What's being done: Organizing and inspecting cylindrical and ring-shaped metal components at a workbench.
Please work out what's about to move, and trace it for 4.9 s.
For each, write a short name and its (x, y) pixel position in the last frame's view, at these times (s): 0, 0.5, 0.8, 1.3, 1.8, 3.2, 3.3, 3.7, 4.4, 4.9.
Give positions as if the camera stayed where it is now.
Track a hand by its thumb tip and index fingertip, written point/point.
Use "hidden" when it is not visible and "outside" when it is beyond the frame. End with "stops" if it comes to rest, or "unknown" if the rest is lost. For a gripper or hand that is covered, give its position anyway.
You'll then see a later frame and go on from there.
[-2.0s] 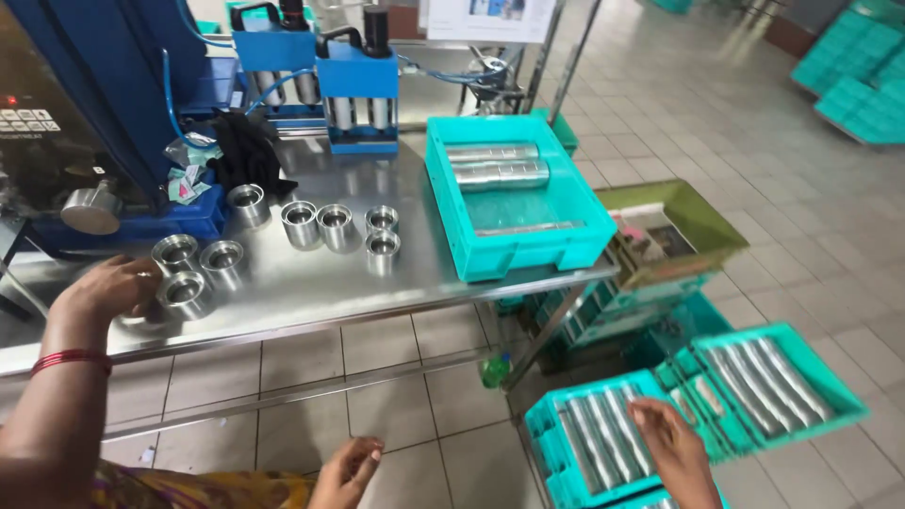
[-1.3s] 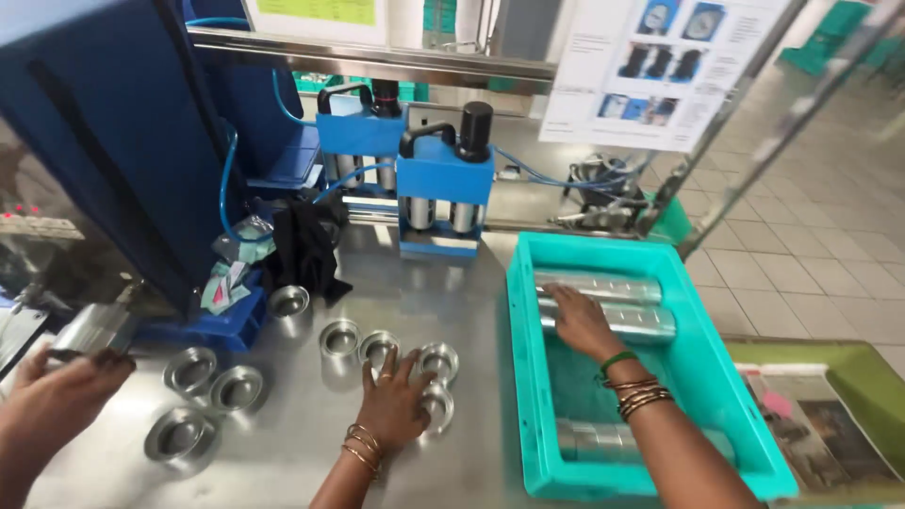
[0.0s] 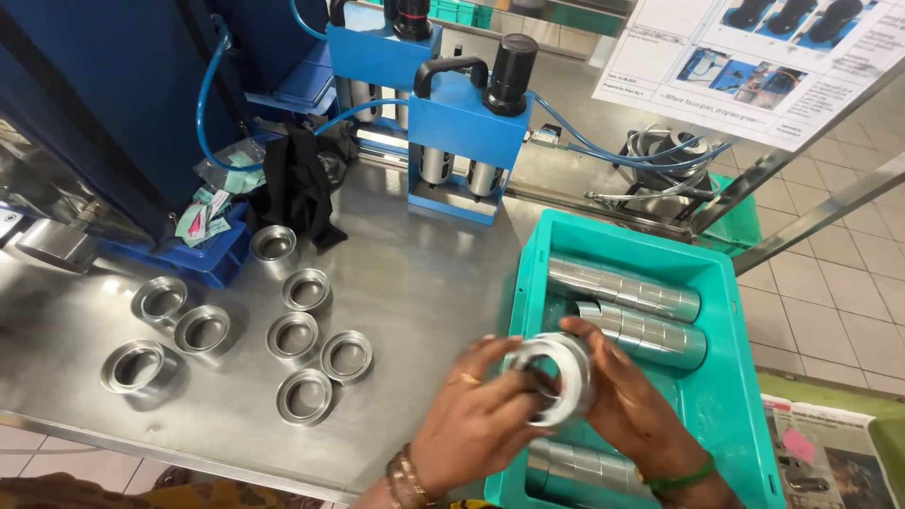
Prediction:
steel ring: (293, 338) (293, 338) (293, 338) (252, 316) (228, 306) (228, 306) (228, 306) (200, 296) (176, 297) (176, 297)
steel ring: (346, 356) (346, 356) (346, 356) (296, 335) (260, 334) (260, 334) (260, 334) (244, 315) (218, 317) (218, 317)
steel ring: (304, 397) (304, 397) (304, 397) (260, 384) (231, 392) (231, 392) (231, 392) (185, 395) (170, 412) (170, 412)
steel ring: (539, 382) (380, 391) (359, 387) (325, 382) (290, 376) (290, 376) (278, 373) (239, 363) (217, 364) (217, 364)
steel ring: (568, 370) (459, 348) (414, 373) (360, 344) (329, 336) (329, 336) (324, 335) (290, 327) (267, 326) (267, 326)
steel ring: hidden hidden hidden hidden (606, 399) (375, 366) (364, 357) (334, 341) (317, 334) (317, 334)
steel ring: hidden hidden hidden hidden (585, 396) hidden hidden hidden (270, 374) (270, 374)
steel ring: hidden hidden hidden hidden hidden hidden hidden (622, 391) (508, 377) (352, 402)
steel ring: hidden hidden hidden hidden hidden hidden hidden (652, 391) (527, 371) (429, 380)
left hand: (540, 430)/(538, 402) (392, 431)/(381, 405) (409, 413)/(391, 376) (370, 371)/(350, 355) (403, 363)/(390, 346) (390, 385)/(352, 365) (379, 377)/(340, 364) (350, 363)/(311, 351) (484, 418)/(487, 390) (387, 417)/(368, 386)
right hand: (602, 340)/(567, 326) (449, 341)/(442, 321) (414, 356)/(410, 341) (581, 367)/(594, 327) (595, 398)/(600, 368) (548, 300)/(545, 292) (600, 314)/(605, 304) (628, 400)/(658, 371) (524, 357)/(507, 326) (421, 363)/(413, 348)

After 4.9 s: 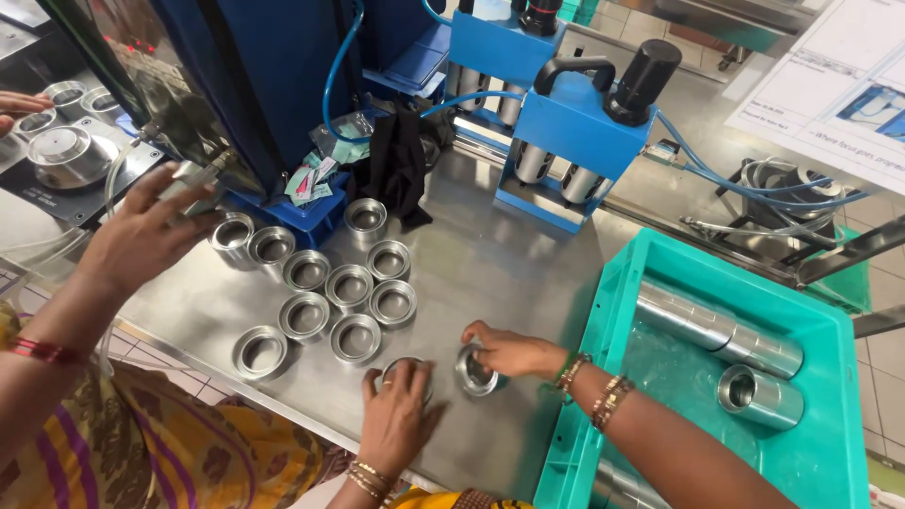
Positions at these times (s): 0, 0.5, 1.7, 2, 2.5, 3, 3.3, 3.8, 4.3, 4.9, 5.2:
steel ring: (403, 379) (392, 352) (385, 340) stops
steel ring: (478, 368) (424, 336) (422, 330) (422, 330) (422, 330) (422, 330) (422, 330) (411, 278) (413, 216) stops
steel ring: hidden hidden (729, 484) (715, 469) (630, 390) (426, 403) (425, 383) (425, 350) (424, 317) stops
steel ring: hidden hidden hidden (750, 469) (673, 365) (474, 315) (455, 307) (450, 257) (451, 239) stops
steel ring: hidden hidden hidden hidden hidden hidden hidden hidden hidden (513, 345) (419, 398)
steel ring: hidden hidden hidden hidden hidden hidden hidden hidden (620, 356) (548, 349) (479, 374)
left hand: (445, 401)/(429, 368) (439, 365)/(413, 342) (516, 395)/(513, 376) (529, 399)/(527, 382) (595, 419)/(604, 413) (440, 440)/(430, 418) (475, 382)/(470, 341) (470, 314)/(457, 283) (498, 353)/(492, 322) (532, 392)/(531, 357) (443, 431)/(431, 412)
right hand: (479, 352)/(471, 335) (706, 355)/(727, 333) (726, 489)/(746, 454) (712, 472)/(723, 442) (656, 368)/(625, 340) (483, 307)/(473, 292) (466, 312)/(463, 292) (615, 317)/(623, 280) (613, 345)/(617, 327) (571, 332)/(550, 310) (481, 367)/(472, 348)

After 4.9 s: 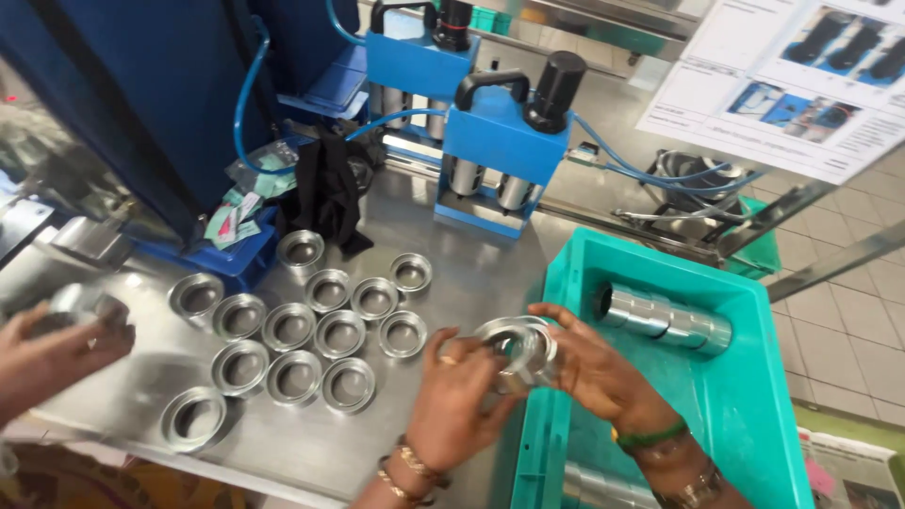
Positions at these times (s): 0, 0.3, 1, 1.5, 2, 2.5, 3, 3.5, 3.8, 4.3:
steel ring: (402, 335) (402, 335) (414, 302) (381, 267) stops
steel ring: (502, 353) (410, 415) (412, 372) (414, 340) (414, 340) (414, 340) (413, 318) (412, 288) stops
steel ring: (534, 353) (466, 384) (458, 316) (448, 286) stops
steel ring: hidden hidden hidden (603, 335) (455, 371) (393, 411) (395, 382) (397, 355) stops
steel ring: hidden hidden hidden (632, 335) (518, 366) (445, 405) (453, 339) (448, 327) stops
steel ring: hidden hidden hidden hidden hidden hidden hidden (653, 344) (546, 396) (355, 436)
steel ring: hidden hidden hidden hidden hidden hidden hidden (676, 351) (563, 388) (418, 420)
left hand: (523, 397)/(518, 362) (436, 446)/(422, 428) (462, 348)/(445, 316) (527, 363)/(520, 329) (479, 410)/(466, 392) (455, 442)/(442, 395) (467, 366)/(441, 338) (527, 381)/(523, 342) (543, 433)/(552, 400) (394, 455)/(377, 425)
right hand: (553, 333)/(531, 314) (467, 376)/(456, 358) (614, 316)/(634, 286) (639, 364)/(621, 324) (509, 359)/(500, 325) (448, 393)/(437, 377) (640, 322)/(665, 292) (669, 343)/(679, 324) (575, 378)/(555, 340) (418, 404)/(407, 386)

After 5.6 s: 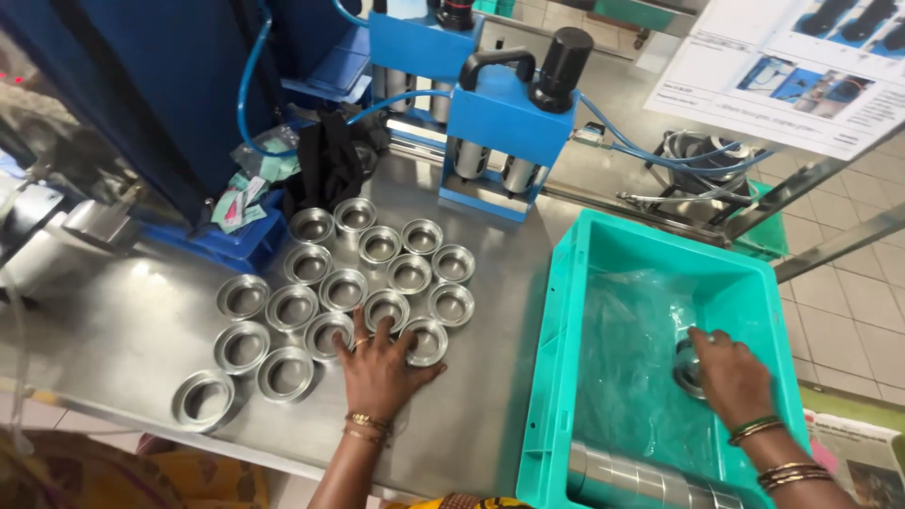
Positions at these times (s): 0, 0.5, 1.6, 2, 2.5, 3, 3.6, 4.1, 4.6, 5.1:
steel ring: (330, 336) (293, 356) stops
steel ring: (386, 311) (331, 305) stops
steel ring: hidden hidden (356, 350) (336, 340) stops
steel ring: (421, 341) (385, 325) stops
steel ring: (692, 368) (470, 388) hidden hidden hidden (315, 396) stops
steel ring: hidden (519, 383) (422, 374) (420, 363) (422, 360) (405, 361) (405, 361) (405, 361) (400, 330) (380, 333)
steel ring: hidden hidden hidden hidden (565, 416) (607, 391) (379, 453) (361, 433) (361, 408) (360, 375)
steel ring: hidden hidden hidden hidden hidden (624, 419) (481, 385) (430, 411) (442, 355) (430, 357)
steel ring: hidden hidden hidden hidden hidden hidden hidden hidden (580, 494) (593, 397)
left hand: (440, 370)/(415, 339) (410, 363)/(384, 327) (432, 405)/(413, 375) (435, 390)/(408, 369) (437, 389)/(409, 366) (505, 423)/(492, 359) (420, 450)/(406, 431) (436, 442)/(427, 408) (452, 384)/(436, 353) (472, 402)/(462, 363)
right hand: (708, 362)/(694, 331) (518, 366)/(489, 331) (569, 428)/(575, 413) (567, 456)/(562, 408) (561, 449)/(563, 370) (615, 416)/(611, 349) (502, 345)/(490, 365) (476, 419)/(467, 401) outside/(573, 451) (604, 391)/(587, 371)

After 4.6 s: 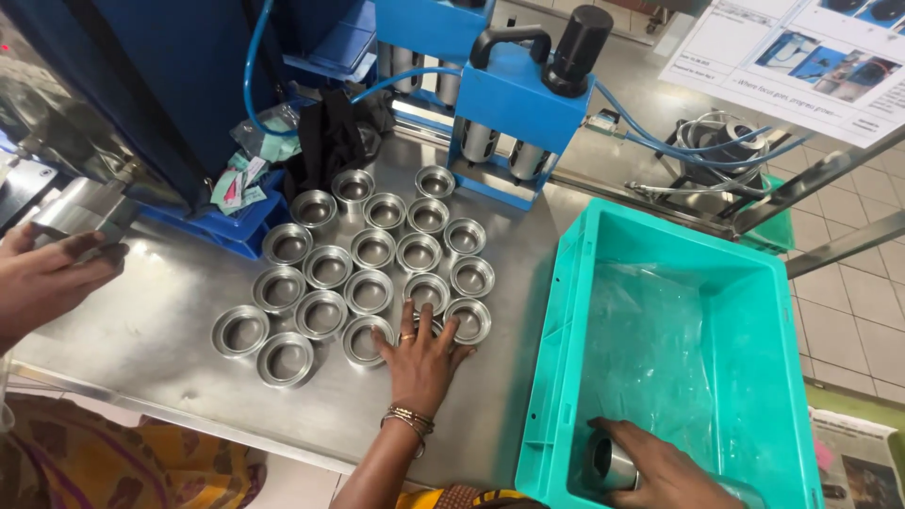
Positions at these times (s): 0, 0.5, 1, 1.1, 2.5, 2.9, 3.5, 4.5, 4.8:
steel ring: (404, 360) (406, 325) stops
steel ring: (605, 460) (629, 365) (467, 342) (438, 342) (353, 378) (344, 398) stops
steel ring: hidden (639, 399) (559, 381) (540, 371) (416, 363) (410, 368) (399, 376) stops
steel ring: hidden hidden hidden hidden (652, 474) (665, 433) (652, 393) (461, 386) (461, 386)
steel ring: hidden hidden hidden hidden hidden (682, 438) (664, 424) (545, 382) (510, 413)
left hand: (470, 351)/(455, 319) (500, 368)/(489, 329) (435, 319)/(458, 322) (406, 319)/(431, 318) (434, 392)/(409, 370) (457, 380)/(446, 358) (629, 426)/(620, 368) (513, 432)/(493, 358) (520, 426)/(515, 411)
right hand: (608, 496)/(588, 420) (630, 362)/(610, 342) (573, 310)/(523, 342) (566, 309)/(517, 346) (645, 506)/(631, 437) (655, 462)/(665, 425) (656, 365)/(624, 360) (570, 326)/(530, 352) (605, 396)/(585, 391)

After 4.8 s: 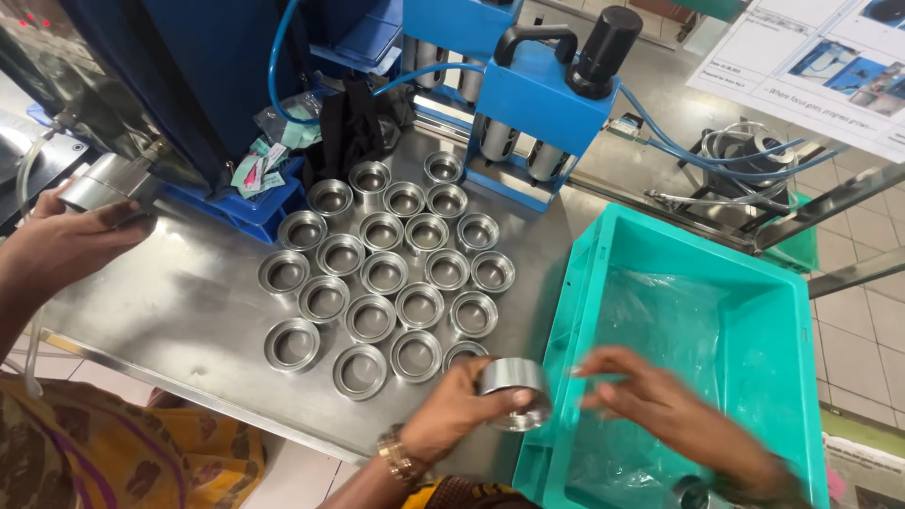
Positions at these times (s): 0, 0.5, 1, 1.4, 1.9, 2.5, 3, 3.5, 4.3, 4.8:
steel ring: (303, 230) (303, 230) (303, 230) (303, 230) (303, 230) (303, 230) (253, 218) (167, 231) stops
steel ring: (284, 271) (284, 271) (284, 271) (284, 271) (284, 271) (281, 245) (208, 244) (108, 260) stops
steel ring: (341, 254) (341, 254) (341, 254) (341, 254) (341, 254) (348, 234) (299, 240) (213, 250) stops
steel ring: (293, 345) (293, 345) (293, 345) (293, 345) (293, 345) (229, 270) (151, 284) (91, 313) (91, 313) hidden
steel ring: (385, 273) (385, 273) (385, 273) (385, 273) (385, 273) (385, 273) (385, 273) (385, 273) (290, 270) (220, 273)
steel ring: (371, 318) (371, 318) (371, 318) (371, 318) hidden hidden (302, 289) (211, 297) stops
steel ring: (447, 269) (447, 269) (447, 269) (447, 269) (447, 269) (447, 269) (447, 269) (447, 269) (338, 287) (269, 297)
steel ring: (474, 314) (474, 314) (474, 314) (474, 314) (474, 314) (474, 314) (474, 314) (474, 314) (377, 322) (312, 326)
steel ring: (361, 372) (361, 372) (361, 372) (361, 372) (310, 355) (278, 308) (204, 329) (141, 346) stops
steel ring: (465, 361) (465, 361) (481, 366) (450, 372) (430, 345) (430, 345) (430, 345) (430, 345) (400, 371) hidden
steel ring: (515, 392) (435, 399) (419, 394) (404, 390) stops
steel ring: (690, 493) (681, 481) (685, 377) (518, 331) (489, 352) (491, 330) (491, 330) (491, 330) hidden hidden
steel ring: (731, 504) (731, 504) (731, 504) hidden hidden hidden hidden hidden (489, 333) (366, 346)
left hand: (524, 404)/(521, 391) (467, 416)/(454, 387) (510, 367)/(502, 351) (453, 400)/(438, 384) (382, 298)/(350, 267) (364, 285)/(343, 244) (287, 291)/(275, 246) (397, 317)/(386, 268) (388, 366)/(373, 318) (393, 393)/(379, 341)
right hand: (611, 377)/(592, 373) (687, 480)/(688, 457) (688, 376)/(688, 339) (533, 317)/(522, 298) (504, 332)/(490, 318) (500, 297)/(500, 293) (669, 328)/(673, 315) unknown

